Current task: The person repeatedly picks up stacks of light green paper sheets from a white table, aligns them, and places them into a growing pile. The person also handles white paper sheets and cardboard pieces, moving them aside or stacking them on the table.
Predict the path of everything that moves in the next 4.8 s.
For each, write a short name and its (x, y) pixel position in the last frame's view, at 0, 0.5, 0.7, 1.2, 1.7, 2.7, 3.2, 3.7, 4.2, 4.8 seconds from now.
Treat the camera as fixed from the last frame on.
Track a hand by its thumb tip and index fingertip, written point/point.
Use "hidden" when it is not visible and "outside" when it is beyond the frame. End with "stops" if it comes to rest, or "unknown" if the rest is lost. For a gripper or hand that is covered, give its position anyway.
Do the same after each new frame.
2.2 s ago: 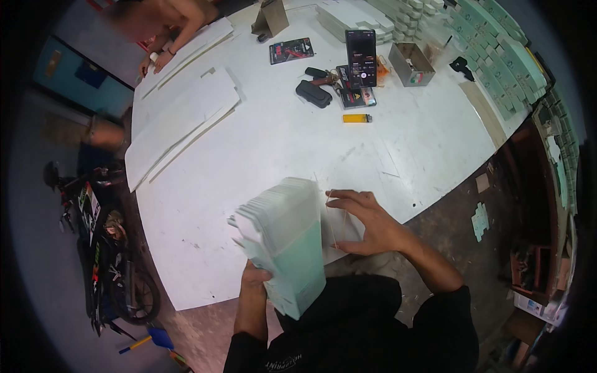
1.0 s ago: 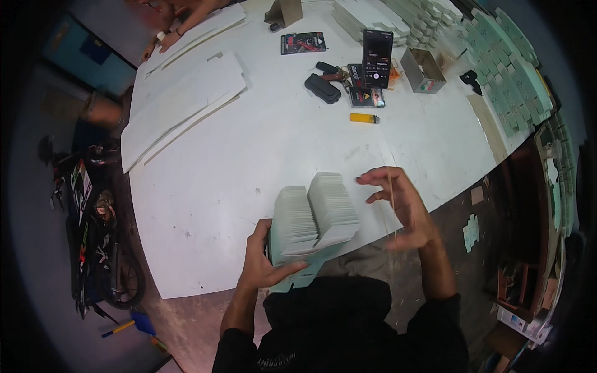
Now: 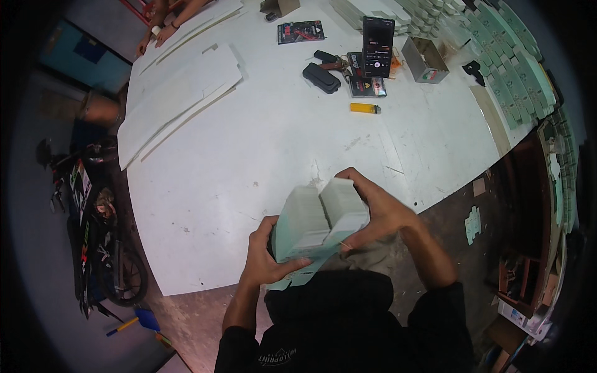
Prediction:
stack of light green carton blanks: (315, 224) (285, 206) (281, 198) (297, 191) (288, 199) (290, 194) (297, 192) (297, 190) (295, 189) (344, 204)
left hand: (311, 260)/(290, 221) (285, 222)/(278, 194) (272, 209)/(270, 186) (308, 215)/(299, 161) (206, 234)/(208, 198) (313, 221)/(269, 176) (315, 223)/(274, 180) (325, 222)/(281, 163) (310, 198)/(287, 173) (336, 245)/(309, 187)
right hand: (343, 252)/(330, 192) (317, 271)/(312, 212) (326, 253)/(322, 202) (379, 203)/(375, 182) (354, 166)/(353, 131) (324, 225)/(323, 219) (327, 220)/(323, 221) (344, 226)/(340, 224) (340, 218)/(337, 214) (334, 236)/(347, 193)

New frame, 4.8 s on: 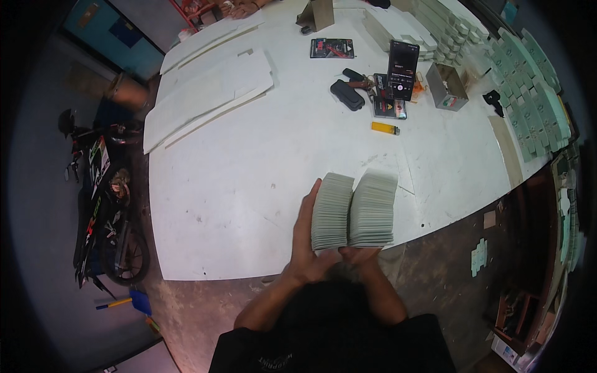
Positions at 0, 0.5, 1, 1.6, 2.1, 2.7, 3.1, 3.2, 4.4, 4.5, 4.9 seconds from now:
stack of light green carton blanks: (353, 213) (348, 228) (372, 241) (356, 223) (170, 239) (171, 246) (170, 245) (170, 244) (173, 250) (165, 252) (165, 252)
double stack of light green carton blanks: hidden hidden hidden hidden hidden hidden hidden hidden (289, 279) (289, 279) (327, 289)
left hand: (340, 247)/(322, 193) (283, 215)/(327, 194) (318, 267)/(324, 201) (343, 263)/(312, 211) (176, 246)/(153, 246) (180, 246)/(146, 245) (178, 250)/(150, 240) (179, 249)/(149, 240) (188, 254)/(154, 249) (186, 255)/(153, 246) (304, 287)/(296, 281)
right hand: (339, 242)/(357, 204) (327, 231)/(345, 217) (346, 246)/(364, 228) (361, 252)/(341, 212) (374, 222)/(378, 202) (355, 224)/(361, 207) (352, 225)/(357, 211) (352, 224)/(357, 211) (377, 241)/(378, 237) (382, 272)/(386, 269) (352, 279)/(364, 274)

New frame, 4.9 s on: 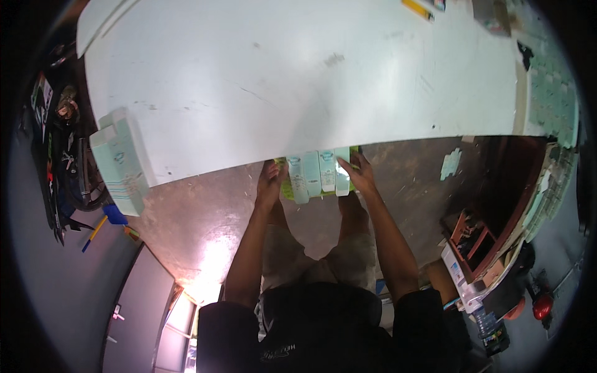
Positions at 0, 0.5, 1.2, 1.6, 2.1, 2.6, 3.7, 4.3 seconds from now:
double stack of light green carton blanks: (317, 173) (328, 175) (290, 198) (248, 119) (245, 111) (249, 114) (433, 331) (477, 329)
left hand: (287, 166)/(275, 158) (300, 172)/(294, 163) (275, 208)/(235, 182) (260, 124)/(217, 106) (265, 124)/(232, 104) (271, 124)/(236, 104) (386, 301)/(403, 239) (459, 308)/(477, 269)
right hand: (339, 159)/(349, 152) (336, 163)/(341, 157) (336, 203)/(357, 167) (279, 119)/(322, 86) (284, 127)/(311, 90) (297, 120)/(309, 91) (389, 297)/(401, 255) (456, 310)/(471, 280)

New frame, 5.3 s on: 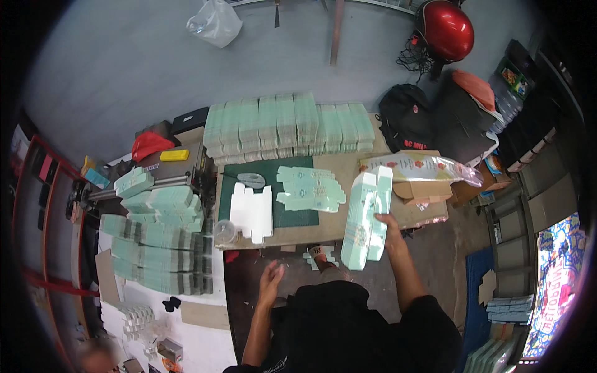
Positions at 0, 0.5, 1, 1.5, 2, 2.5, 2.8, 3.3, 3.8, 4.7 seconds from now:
double stack of light green carton blanks: (368, 217) (344, 128) (330, 125) (324, 126) (322, 125) (321, 123) (323, 123) (323, 123) (322, 122) (327, 124)
left hand: (281, 268)/(276, 261) (268, 245)/(267, 248) (271, 245)/(270, 252) (278, 238)/(273, 243) (278, 243)/(269, 248) (332, 167)/(325, 167) (330, 160)/(321, 161) (341, 166)/(332, 164) (339, 175)/(331, 173) (317, 247)/(307, 246)
right hand: (377, 217)/(366, 209) (337, 123)/(358, 113) (334, 113)/(352, 111) (327, 121)/(343, 118) (325, 117)/(336, 113) (323, 117)/(336, 113) (326, 115)/(337, 112) (330, 115)/(336, 114) (325, 113)/(339, 108) (335, 105)/(347, 108)

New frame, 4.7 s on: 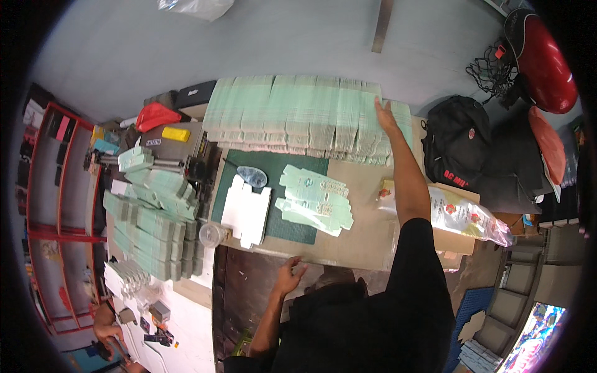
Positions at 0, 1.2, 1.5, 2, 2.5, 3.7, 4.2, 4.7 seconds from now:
fanned stack of white sheets: hidden (162, 368) (162, 368) (162, 368) (162, 368) outside outside outside
brown cardboard sheet: hidden hidden hidden (168, 371) (168, 371) outside outside outside
left hand: (306, 265)/(298, 258) (319, 363)/(326, 361) outside outside outside outside outside outside
right hand: (374, 97)/(389, 101) (292, 304)/(299, 298) (231, 351)/(237, 345) (186, 361)/(180, 356) (175, 361)/(166, 355) outside (202, 371)/(202, 362) (206, 369)/(212, 372)

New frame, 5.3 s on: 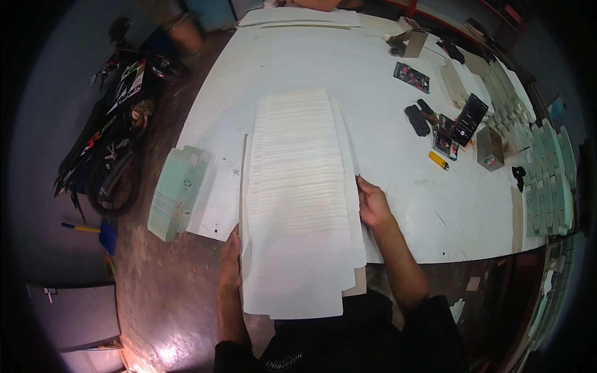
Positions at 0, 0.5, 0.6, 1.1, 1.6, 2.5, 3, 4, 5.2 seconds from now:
fanned stack of white sheets: (300, 200) (312, 204) (318, 204) (393, 222) (465, 256) (489, 238) (477, 236) (482, 223) (482, 223)
brown cardboard sheet: (303, 213) (314, 219) (317, 219) (386, 234) (455, 261) (439, 280) (451, 285) (459, 274) (461, 273)
left hand: (236, 233)/(245, 223) (242, 229)/(248, 218) (247, 229)/(251, 216) (305, 219)/(312, 204) (431, 216)/(432, 212) (448, 170)/(446, 159) (411, 156)/(405, 150) (390, 153)/(386, 150) (387, 154)/(382, 152)
right hand: (357, 176)/(344, 175) (371, 191)/(358, 181) (377, 194)/(366, 183) (433, 254)/(431, 237) (459, 297)/(462, 289) (484, 271)/(487, 265) (474, 283)/(476, 276) (476, 273)/(476, 268) (477, 279)/(478, 276)

